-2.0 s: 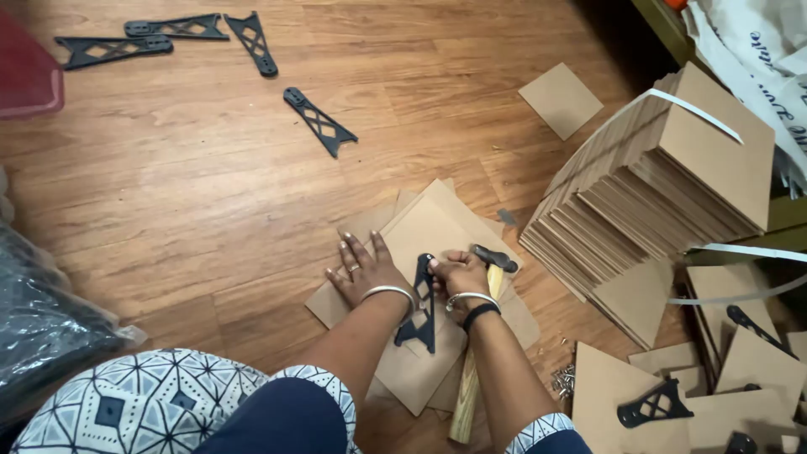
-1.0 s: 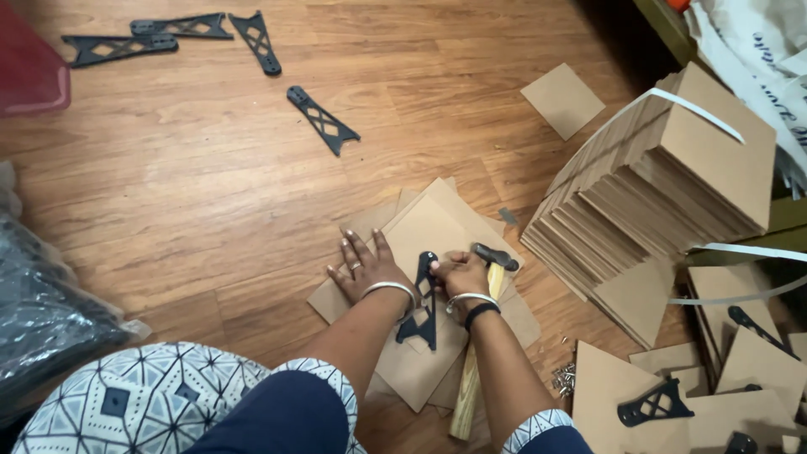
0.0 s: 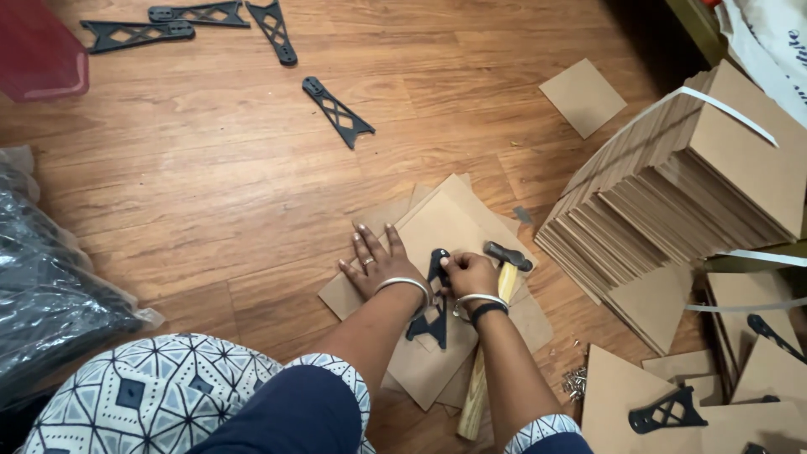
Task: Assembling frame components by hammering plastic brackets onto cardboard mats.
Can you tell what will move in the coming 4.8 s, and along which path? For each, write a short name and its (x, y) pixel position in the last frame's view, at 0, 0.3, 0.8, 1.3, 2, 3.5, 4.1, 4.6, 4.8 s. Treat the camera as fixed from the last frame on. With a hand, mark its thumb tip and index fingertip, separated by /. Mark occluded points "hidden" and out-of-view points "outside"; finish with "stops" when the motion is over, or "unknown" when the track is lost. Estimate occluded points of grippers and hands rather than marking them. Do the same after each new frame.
wooden-handled hammer: (488, 337) (488, 337) (509, 343) (475, 325) (534, 313) (516, 311) (543, 293) (513, 349) (513, 349)
black plastic bracket: (432, 303) (434, 302) (438, 302) (438, 302) (438, 302) hidden hidden hidden (453, 320)
small cardboard mat: (436, 257) (436, 259) (442, 259) (438, 260) (439, 256) (466, 272) (466, 268) (475, 295) (452, 320)
left hand: (437, 295)/(385, 222) (439, 296)/(388, 224) (433, 294)/(391, 223) (429, 303)/(387, 224) (442, 300)/(416, 231) (451, 323)/(422, 248) (449, 317)/(421, 243) (465, 316)/(456, 307) (441, 325)/(413, 291)
right hand: (443, 258)/(443, 266) (447, 262)/(451, 269) (489, 366)/(490, 371) (492, 348)/(505, 336) (504, 339)/(517, 356) (508, 343)/(505, 349) (514, 331)/(513, 334) (456, 398)/(482, 350) (478, 378)/(480, 379)

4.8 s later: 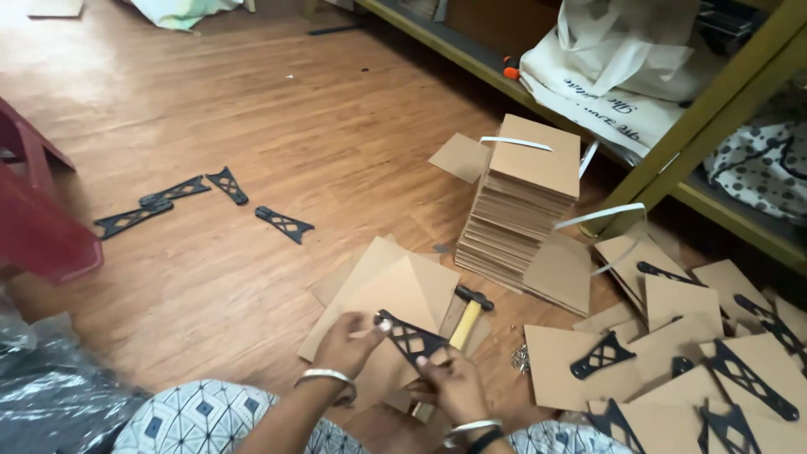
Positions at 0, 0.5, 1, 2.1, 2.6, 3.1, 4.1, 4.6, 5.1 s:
black plastic bracket: (414, 339) (416, 352) (407, 354) (763, 422) (763, 422) (763, 422) hidden hidden hidden
small cardboard mat: (391, 325) (396, 344) (389, 349) outside outside outside hidden hidden hidden
black plastic bracket: (285, 224) (285, 224) (285, 224) (285, 224) (285, 224) (285, 224) (285, 224) (285, 224) (352, 267)
small cardboard mat: (559, 271) (559, 271) (559, 271) (559, 271) (553, 258) (569, 262) (396, 312) stops
left hand: (382, 330)/(359, 317) (378, 356)/(370, 333) (368, 376)/(356, 352) (312, 332)/(311, 330) unknown
right hand: (420, 360)/(427, 363) (424, 410)/(450, 379) (430, 426)/(450, 390) (505, 343)/(506, 353) (555, 288)/(577, 301) (569, 285)/(599, 303) (453, 346)/(465, 357) (484, 389)/(482, 390) (439, 358)/(443, 362)

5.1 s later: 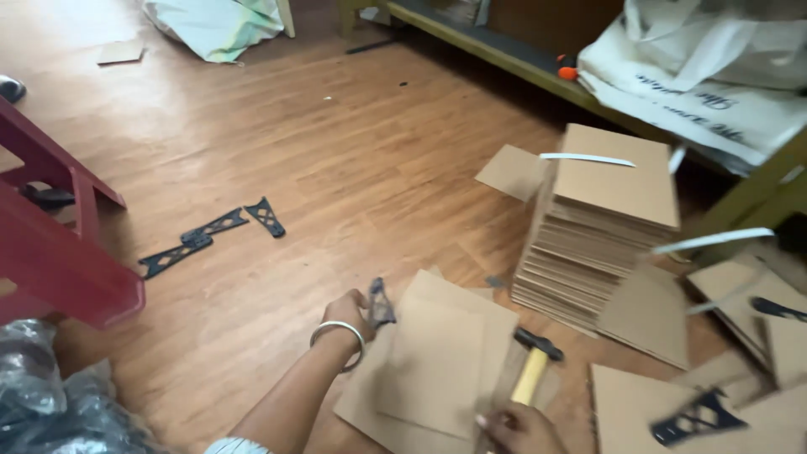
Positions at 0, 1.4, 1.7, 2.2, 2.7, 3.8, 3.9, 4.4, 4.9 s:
black plastic bracket: (380, 304) (456, 409) (465, 378) (430, 389) (426, 384) (431, 385) stops
cardboard mat with black bracket attached: (658, 416) (658, 416) (658, 416) (658, 416) (658, 416) (658, 416) (658, 416) (659, 429) (681, 427)
left hand: (369, 333)/(361, 307) (418, 399)/(363, 350) (389, 378)/(376, 344) (377, 369)/(369, 342) (399, 370)/(398, 341) (427, 383)/(396, 342) (427, 384)/(398, 339) (422, 383)/(398, 336) (421, 378)/(401, 339)
right hand: (482, 420)/(487, 423) (458, 426)/(479, 426) (446, 407)/(464, 389) (445, 414)/(452, 415) (441, 408)/(447, 411) (446, 410)/(450, 413) (448, 409)/(453, 411) (575, 361)/(592, 366) (602, 369)/(619, 381)

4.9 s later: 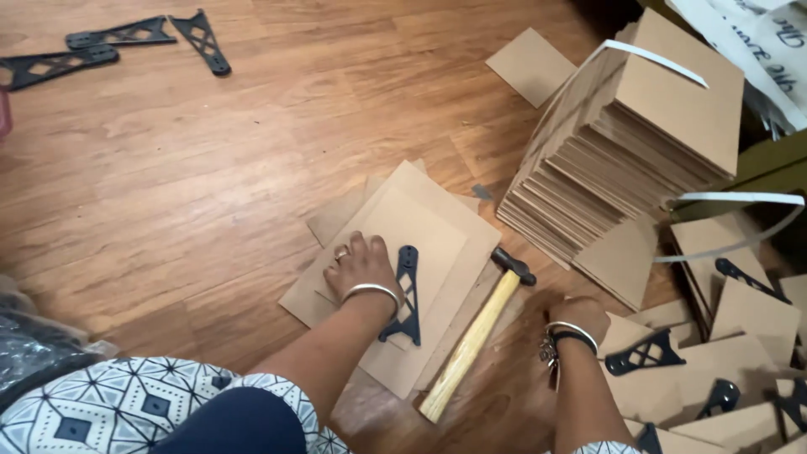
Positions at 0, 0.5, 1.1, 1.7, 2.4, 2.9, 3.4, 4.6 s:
wooden-handled hammer: (475, 334) (475, 334) (475, 334) (510, 323) (445, 298) (446, 293) (464, 320) (464, 320)
small cardboard mat: (402, 265) (402, 270) (398, 270) (403, 269) (404, 263) (401, 270) (395, 264) (386, 261)
left hand: (390, 283)/(373, 239) (384, 276)/(370, 242) (389, 280)/(368, 240) (386, 268)/(371, 235) (386, 270)/(371, 231) (384, 273)/(371, 235) (382, 271)/(366, 228) (386, 273)/(360, 229)
right hand: (561, 298)/(572, 310) (420, 252)/(421, 250) (415, 249)/(416, 256) (494, 325)/(496, 333) (449, 354)/(459, 352) (444, 337)/(435, 355) (551, 336)/(558, 331) (407, 257)/(411, 261)

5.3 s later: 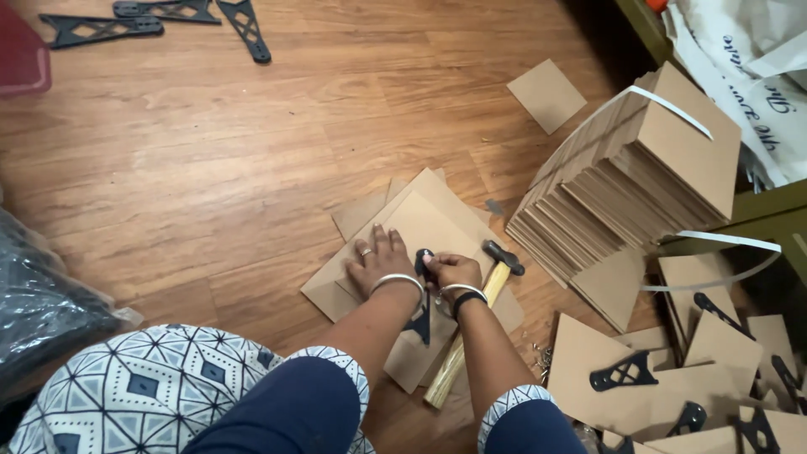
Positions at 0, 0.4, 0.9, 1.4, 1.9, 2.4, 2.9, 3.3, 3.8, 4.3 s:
wooden-handled hammer: (472, 324) (472, 324) (475, 324) (511, 315) (494, 284) (548, 280) (467, 302) (477, 301) (496, 297) (493, 287)
small cardboard mat: (414, 260) (415, 257) (414, 258) (415, 255) (411, 256) (412, 253) (413, 252) (404, 252) (393, 251) (413, 232)
left hand: (416, 269)/(392, 226) (420, 267)/(393, 223) (409, 260)/(394, 224) (410, 265)/(395, 221) (403, 257)/(388, 214) (406, 265)/(382, 212) (413, 270)/(384, 209) (409, 272)/(386, 219) (436, 299)/(426, 260) (405, 237)/(392, 216)
right hand: (427, 255)/(429, 261) (425, 255)/(430, 261) (457, 329)/(477, 327) (515, 356)/(524, 338) (498, 325)/(512, 314) (528, 314)/(544, 304) (479, 342)/(490, 326) (480, 343)/(490, 332) (451, 337)/(499, 330) (486, 316)/(497, 321)

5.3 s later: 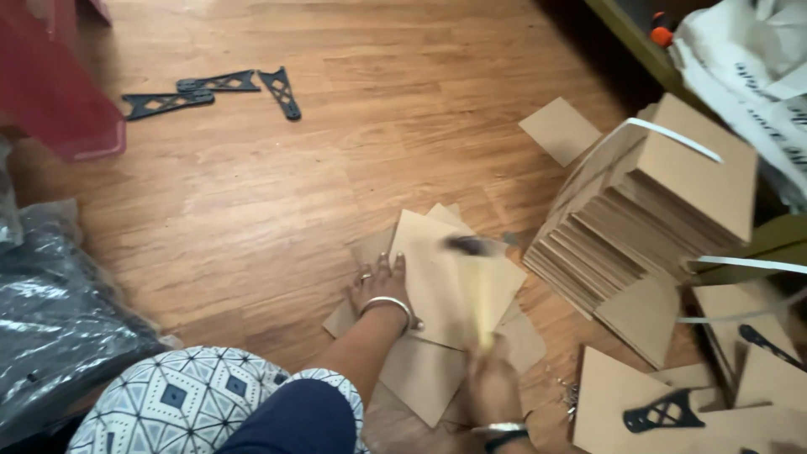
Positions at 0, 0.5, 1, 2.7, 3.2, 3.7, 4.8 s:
wooden-handled hammer: (479, 305) (502, 281) (522, 280) (498, 336) stops
small cardboard mat: (435, 279) (429, 284) (430, 281) outside stops
small cardboard mat: (641, 319) (641, 319) (641, 319) (641, 319) (646, 299) (673, 359) (428, 297)
cardboard mat with black bracket attached: (636, 407) (636, 407) (636, 407) (636, 407) (636, 407) (636, 407) (591, 387)
right hand: (473, 343)/(490, 338) (491, 318)/(502, 320) (496, 311)/(521, 303) (617, 340)/(622, 348) (626, 316)/(656, 354) (727, 366)/(719, 376) (612, 394)/(601, 374)

